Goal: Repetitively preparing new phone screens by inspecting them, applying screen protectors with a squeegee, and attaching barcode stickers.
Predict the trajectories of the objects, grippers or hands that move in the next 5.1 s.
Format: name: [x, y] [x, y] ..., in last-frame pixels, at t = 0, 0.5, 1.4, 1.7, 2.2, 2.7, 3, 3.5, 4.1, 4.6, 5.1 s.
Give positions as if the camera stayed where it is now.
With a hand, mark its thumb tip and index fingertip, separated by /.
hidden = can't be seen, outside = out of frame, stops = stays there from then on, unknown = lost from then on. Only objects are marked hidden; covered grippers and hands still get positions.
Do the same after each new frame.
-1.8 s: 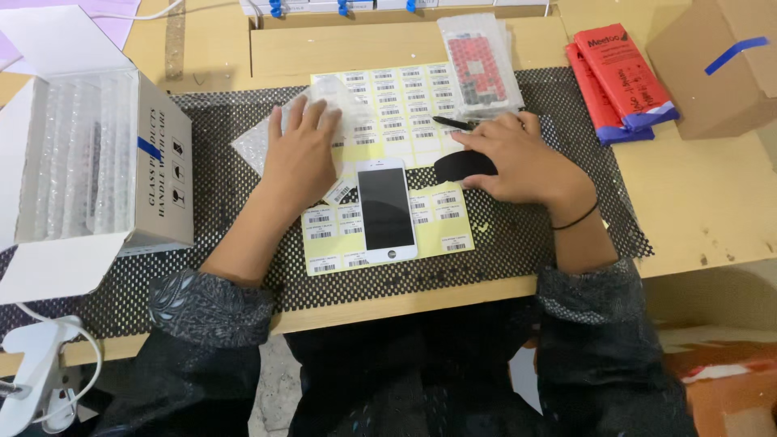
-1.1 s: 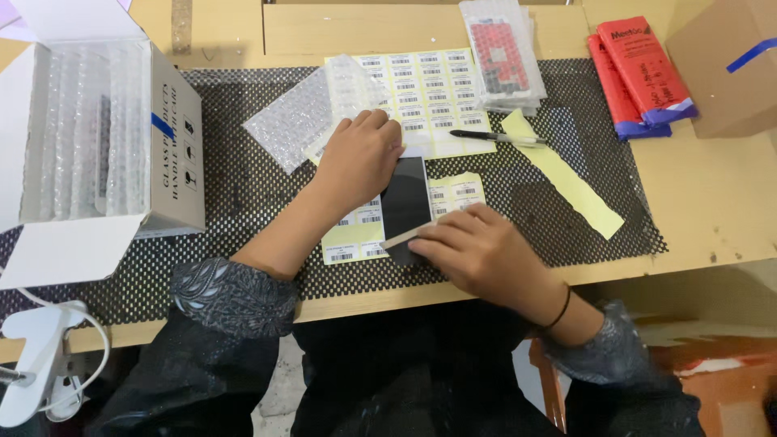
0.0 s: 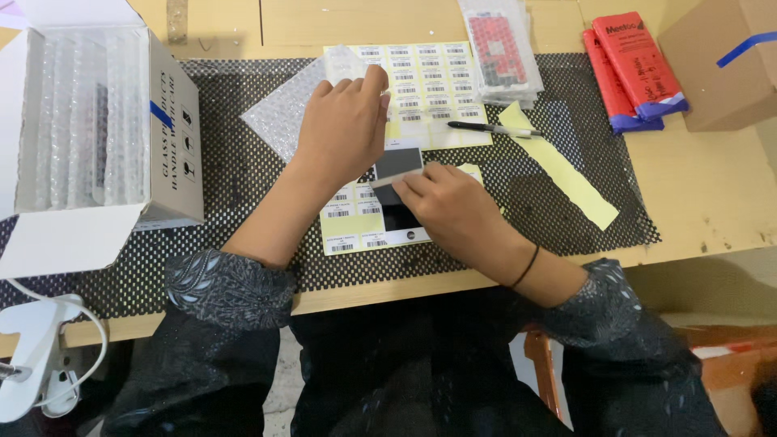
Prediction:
white phone screen with red backing: [398, 200] [398, 200] [404, 184] [385, 152] [415, 107] [431, 119] [436, 125] [423, 103] [425, 109] [434, 121] [433, 136]
black squeegee: [396, 187] [396, 114] [499, 124] stops
left hand: [380, 99]/[377, 94] [364, 112]/[368, 98] [401, 115]/[375, 172] [366, 92]/[371, 143] [424, 130]/[414, 90] [433, 152]/[426, 103] [432, 162]/[429, 102] [410, 141]/[417, 107] [413, 146]/[420, 128] [417, 157]/[431, 135] [416, 169]/[433, 147]
right hand: [420, 194]/[404, 188] [420, 110]/[411, 109] [412, 143]/[384, 131] [418, 120]/[420, 82] [423, 126]/[408, 103] [449, 104]/[421, 78] [439, 106]/[436, 109] [414, 142]/[414, 158] [488, 223]/[464, 212] [468, 231]/[456, 222] [460, 217]/[452, 215]

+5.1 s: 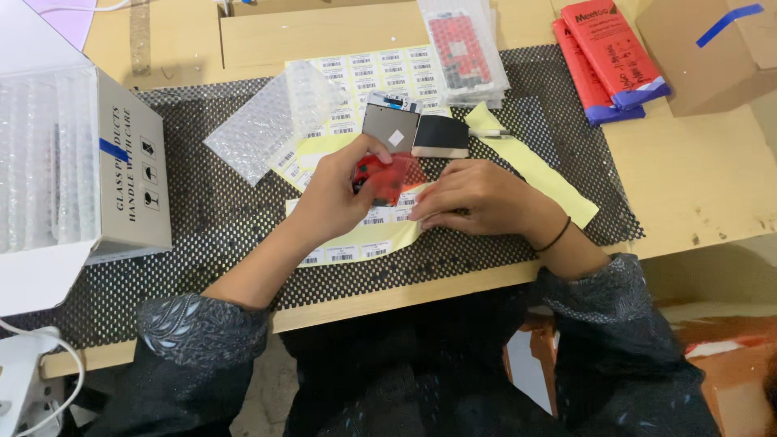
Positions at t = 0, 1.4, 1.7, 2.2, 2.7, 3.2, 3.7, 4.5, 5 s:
white phone screen with red backing: [386, 148] [385, 146] [383, 147] [382, 145] [390, 149] [379, 146] [385, 146] [389, 198] [385, 210]
small yellow barcode sticker sheet: [362, 228] [364, 228] [363, 227] [372, 221] [382, 229] stops
white barcode sticker: hidden hidden hidden [444, 222] [483, 202] [387, 130] [398, 124] [415, 158] [396, 161]
left hand: [376, 182]/[389, 159] [380, 181]/[388, 157] [377, 179]/[387, 154] [377, 183]/[387, 157] [378, 181]/[390, 158] [380, 173]/[388, 161] [396, 188]/[392, 174] [361, 228]/[377, 224] [362, 228]/[375, 230]
right hand: [422, 228]/[413, 227] [428, 221]/[428, 221] [425, 219]/[427, 219] [439, 228]/[444, 230] [474, 195]/[476, 186] [379, 127]/[383, 111] [396, 111]/[394, 104] [410, 163]/[396, 143] [385, 196]/[382, 156]

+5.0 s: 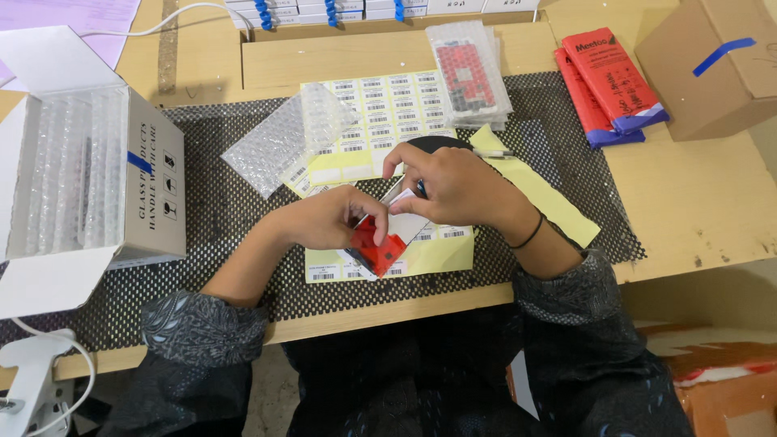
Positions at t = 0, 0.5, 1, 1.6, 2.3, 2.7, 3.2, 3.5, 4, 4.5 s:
white phone screen with red backing: [393, 226] [393, 194] [398, 205] [394, 229] [393, 216] stops
pen with black tip: [490, 154] hidden hidden [502, 139] [472, 142] [462, 165] stops
white barcode sticker: [406, 179] [389, 182] [399, 181] [403, 210] [397, 192] stops
left hand: [371, 243]/[383, 244] [378, 226]/[384, 221] [393, 232]/[397, 230] [370, 249]/[378, 250] [382, 239]/[388, 235] [383, 235]/[392, 229] [385, 234]/[391, 227] stops
right hand: [393, 212]/[392, 174] [401, 165]/[412, 136] [409, 155]/[402, 154] [494, 152]/[499, 136] [482, 104]/[457, 117] [407, 183]/[416, 173] [409, 168]/[423, 175] stops

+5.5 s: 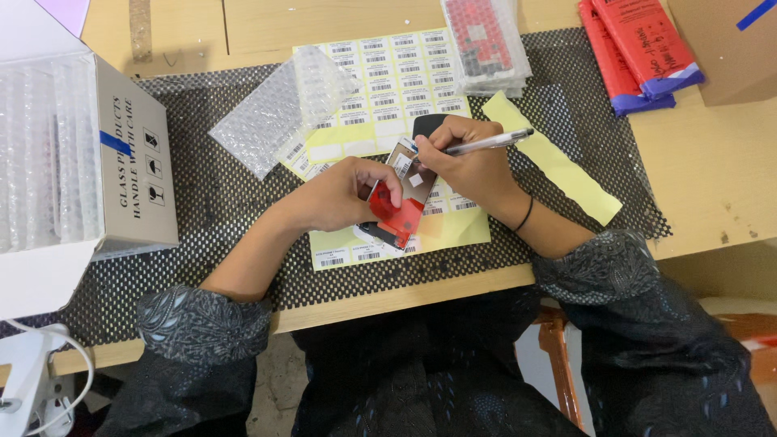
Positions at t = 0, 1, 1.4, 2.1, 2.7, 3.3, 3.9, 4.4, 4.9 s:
white phone screen with red backing: [401, 194] [401, 152] [407, 177] [407, 173] [455, 85] [448, 94] [472, 60] [400, 113] [399, 118]
pen with black tip: [477, 146] [502, 127] stops
bubble wrap sleeve: [282, 112] [282, 112] [282, 112] [282, 112] [282, 112] [302, 103] [368, 123] [381, 120] [392, 120]
white barcode sticker: [402, 164] [390, 131] [398, 147] [397, 142] [459, 49] [450, 59] hidden hidden hidden
left hand: [395, 215]/[403, 206] [403, 182]/[391, 113] [404, 155]/[420, 162] [402, 148]/[409, 174] [369, 158]/[362, 128] [343, 135]/[279, 53] [403, 158]/[354, 62] [409, 161]/[370, 71] [405, 164]/[373, 78]
right hand: [418, 141]/[435, 154] [407, 169]/[406, 161] [424, 147]/[420, 178] [424, 141]/[410, 128] [497, 64]/[505, 35] [488, 71]/[499, 38] [525, 57]/[546, 30] [452, 95]/[452, 82] [451, 97]/[453, 91]

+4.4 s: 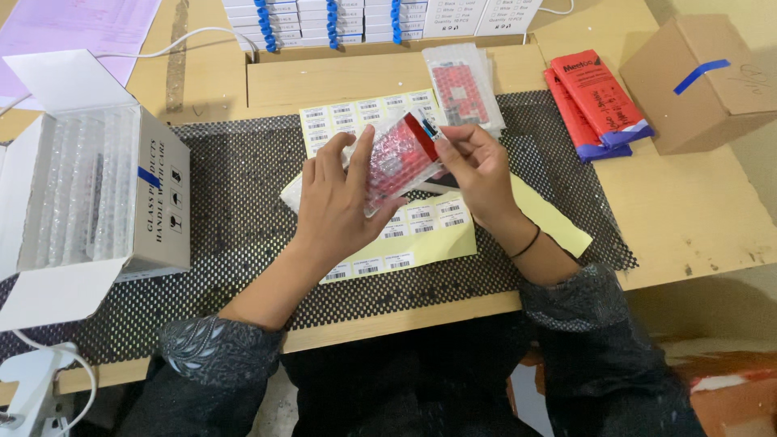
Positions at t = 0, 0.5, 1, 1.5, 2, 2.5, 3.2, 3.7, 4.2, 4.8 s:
white phone screen with red backing: [395, 158] [394, 163] [384, 188] [26, 100] hidden hidden hidden hidden hidden hidden
bubble wrap sleeve: [379, 164] [388, 164] [384, 182] [13, 97] [72, 148] hidden hidden hidden hidden hidden
white phone screen with red backing: [460, 93] [460, 93] [460, 93] [460, 93] [460, 93] [487, 87] [415, 131] [401, 161] [408, 170] [396, 163]
bubble wrap sleeve: [461, 89] [461, 89] [461, 89] [461, 89] [461, 89] [498, 81] [418, 124] [402, 161] [402, 170] [389, 163]
left hand: [402, 198]/[370, 125] [399, 201]/[372, 130] [364, 188]/[364, 152] [37, 167]/[15, 138] [146, 143]/[55, 140] [377, 189]/[378, 171] [414, 194]/[353, 102] [394, 188]/[388, 121] [414, 197]/[419, 144] [412, 191]/[399, 127]
right hand: [438, 144]/[439, 134] [438, 146]/[440, 142] [440, 152]/[443, 119] [441, 155]/[431, 136] [429, 164]/[417, 153] [500, 102]/[524, 88] [399, 212]/[407, 195] [453, 149]/[445, 139] [441, 175]/[431, 161] [448, 151]/[444, 143]

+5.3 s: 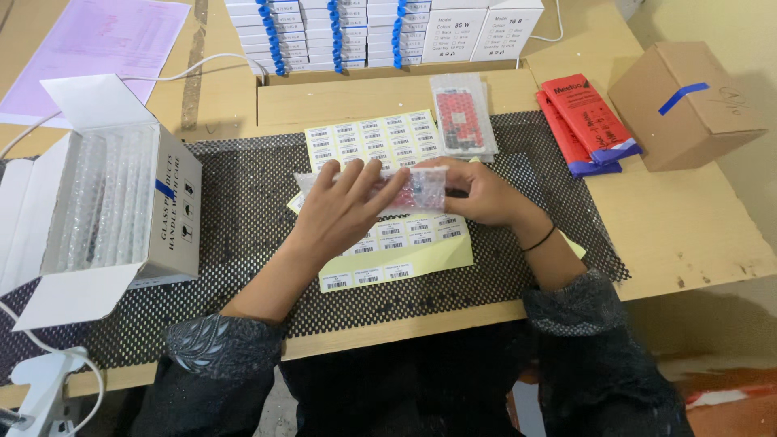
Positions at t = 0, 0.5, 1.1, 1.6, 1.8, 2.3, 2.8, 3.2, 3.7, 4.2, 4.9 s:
white phone screen with red backing: [388, 192] [448, 141] [420, 208] [401, 184] [403, 185] [430, 164] [431, 162] [434, 156] [410, 173] [392, 166] [393, 165]
bubble wrap sleeve: [379, 192] [359, 168] [330, 187] stops
left hand: [380, 206]/[406, 171] [369, 194]/[381, 141] [409, 212]/[414, 189] [402, 201]/[389, 153] [391, 204]/[389, 158] [415, 221]/[398, 176] [406, 212]/[402, 207] [405, 221]/[413, 210] [413, 226]/[391, 160] [391, 211]/[377, 163] [388, 210]/[376, 166]
right hand: [431, 207]/[417, 188] [498, 118]/[473, 123] [418, 165]/[424, 183] [413, 202]/[408, 180] [414, 199]/[408, 177] [440, 187]/[438, 163] [437, 181]/[435, 156] [441, 169]/[437, 151] [428, 194]/[428, 156] [407, 195]/[410, 188] [405, 195]/[411, 194]

